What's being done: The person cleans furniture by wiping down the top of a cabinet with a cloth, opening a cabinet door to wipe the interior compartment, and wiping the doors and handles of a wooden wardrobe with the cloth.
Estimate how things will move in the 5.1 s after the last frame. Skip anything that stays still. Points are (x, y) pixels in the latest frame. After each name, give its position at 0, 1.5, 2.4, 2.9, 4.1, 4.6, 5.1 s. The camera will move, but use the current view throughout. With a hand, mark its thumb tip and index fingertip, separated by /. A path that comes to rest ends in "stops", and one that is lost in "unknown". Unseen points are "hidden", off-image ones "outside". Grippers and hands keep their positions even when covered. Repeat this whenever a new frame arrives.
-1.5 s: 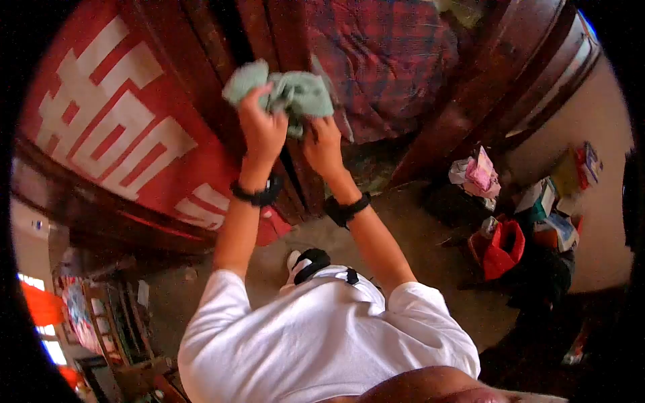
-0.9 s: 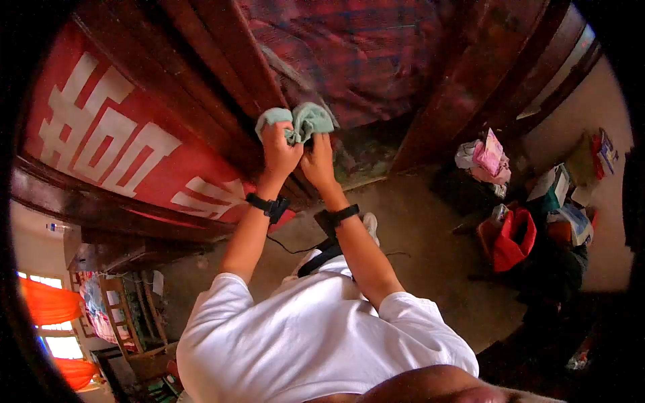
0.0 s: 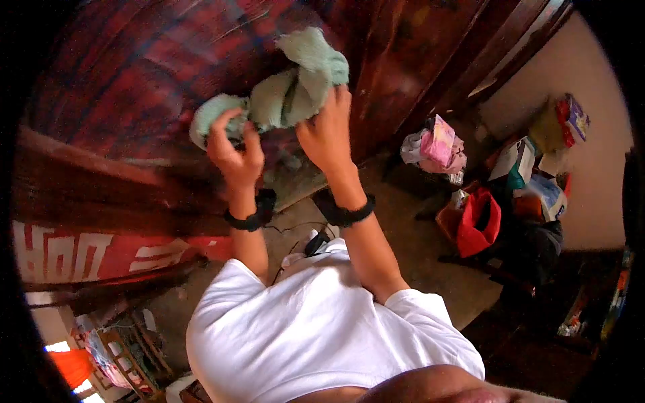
light green cleaning cloth: (282, 93) (421, 91) (401, 95) (385, 126) (358, 146) (402, 113) (441, 70)
left hand: (249, 121)/(236, 109) (417, 133)/(408, 108) (395, 142)/(386, 115) (377, 159)/(377, 147) (348, 162)/(335, 166) (402, 131)/(387, 121) (459, 83)/(448, 55)
right hand: (303, 115)/(319, 82) (433, 77)/(439, 61) (416, 92)/(415, 72) (406, 116)/(394, 102) (366, 137)/(369, 128) (417, 117)/(401, 98) (449, 96)/(437, 77)

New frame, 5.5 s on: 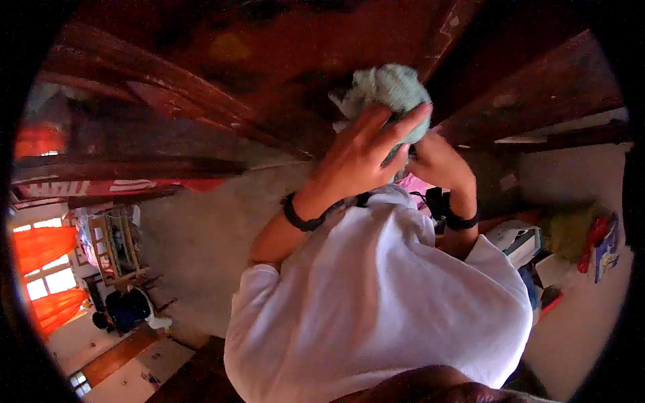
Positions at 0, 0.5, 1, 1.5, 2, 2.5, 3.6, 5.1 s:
light green cleaning cloth: (388, 96) (392, 125) (392, 110) (516, 136) (483, 116) (510, 127) (571, 73) (423, 329)
left hand: (405, 143)/(421, 100) (395, 138)/(398, 97) (379, 134)/(377, 97) (492, 172)/(518, 142) (455, 147)/(463, 94) (458, 177)/(471, 136) (541, 179)/(531, 113) (395, 292)/(411, 297)
right hand: (403, 156)/(393, 119) (406, 153)/(408, 132) (389, 115)/(401, 91) (486, 149)/(531, 150) (483, 114)/(492, 99) (501, 123)/(512, 109) (557, 122)/(561, 93) (397, 358)/(409, 356)

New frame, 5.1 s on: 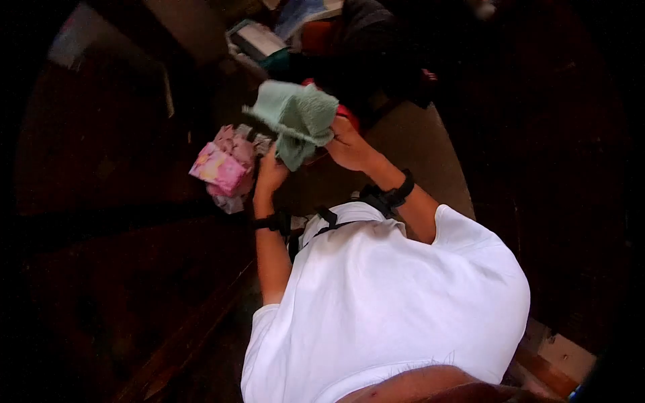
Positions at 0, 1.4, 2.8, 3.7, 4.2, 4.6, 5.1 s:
light green cleaning cloth: (294, 116) (418, 102) (413, 98) (424, 87) (391, 116) (479, 125) (518, 142)
left hand: (290, 162)/(288, 141) (412, 99)/(413, 89) (400, 80)/(391, 88) (418, 93)/(419, 77) (394, 111)/(396, 99) (485, 117)/(484, 114) (511, 128)/(511, 141)
right hand: (316, 135)/(301, 123) (421, 108)/(431, 100) (424, 103)/(426, 102) (423, 92)/(430, 93) (392, 116)/(389, 123) (478, 140)/(473, 130) (539, 151)/(532, 147)

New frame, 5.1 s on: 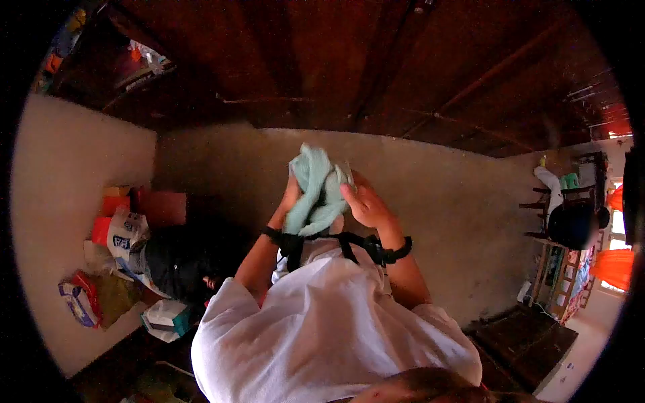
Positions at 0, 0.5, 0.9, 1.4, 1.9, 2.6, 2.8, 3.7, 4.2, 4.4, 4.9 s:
light green cleaning cloth: (317, 189) (281, 60) (278, 62) (288, 61) (320, 63) (312, 61) (310, 84) (377, 27) (418, 6) (415, 20) (424, 19)
left hand: (296, 166)/(319, 164) (264, 74)/(278, 69) (261, 67)/(273, 65) (268, 64)/(281, 58) (306, 52)/(317, 50) (314, 69)/(323, 71) (304, 82)/(311, 79) (360, 26)/(370, 23) (399, 4)/outside (399, 22)/(402, 17) (412, 28)/(413, 21)
right hand: (343, 186)/(335, 176) (286, 39)/(294, 50) (288, 45)/(300, 61) (303, 51)/(311, 58) (332, 65)/(339, 74) (310, 58)/(310, 45) (322, 94)/(317, 77) (365, 40)/(385, 25) (406, 19)/(425, 7) (409, 28)/(426, 16) (416, 18)/(436, 11)

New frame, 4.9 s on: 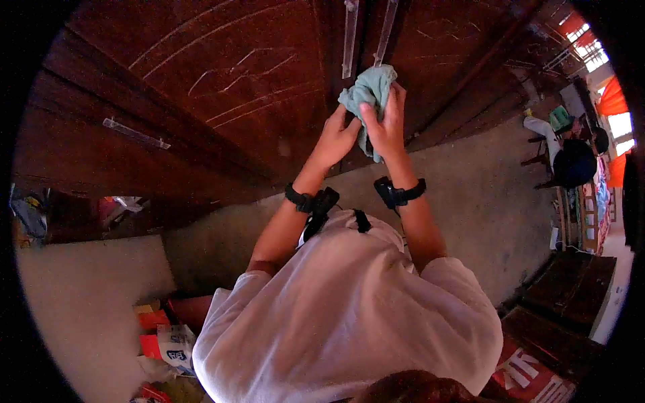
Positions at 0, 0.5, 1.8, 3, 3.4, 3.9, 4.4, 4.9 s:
light green cleaning cloth: (369, 98) (368, 111) (401, 27) (356, 67) (352, 27) (349, 58) (296, 87) (162, 153)
left hand: (359, 117)/(358, 100) (358, 141)/(354, 123) (350, 66)/(348, 53) (349, 112)/(334, 86) (360, 110)/(358, 116) (312, 88)/(332, 87) (254, 104)/(280, 89) (135, 176)/(142, 161)
right hand: (360, 106)/(380, 80) (368, 106)/(379, 93) (385, 23)/(417, 4) (339, 67)/(364, 42) (338, 23)/outside (342, 13)/(350, 1) (323, 81)/(334, 63) (170, 138)/(185, 128)

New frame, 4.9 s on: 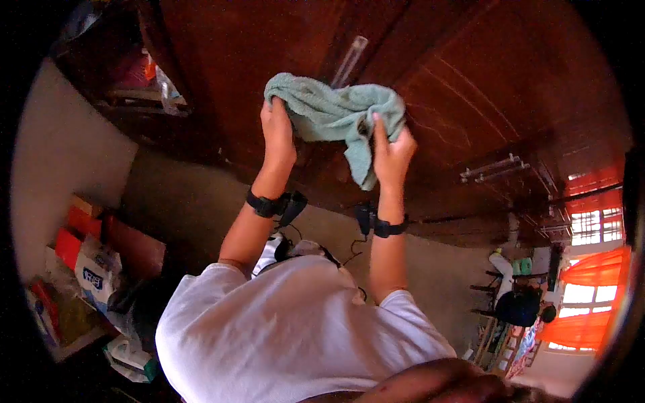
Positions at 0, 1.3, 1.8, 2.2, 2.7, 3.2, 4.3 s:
light green cleaning cloth: (338, 111) (299, 110) (302, 117) (334, 164) (375, 167) (345, 156) (283, 131)
left hand: (277, 94)/(287, 88) (292, 101)/(302, 102) (300, 125)/(305, 117) (309, 188)/(311, 185) (355, 167)/(357, 165) (306, 120)/(315, 127) (269, 113)/(255, 104)
right hand: (376, 117)/(379, 119) (327, 124)/(348, 113) (331, 131)/(347, 113) (348, 171)/(363, 156) (382, 173)/(409, 167) (368, 167)/(384, 150) (304, 167)/(314, 145)

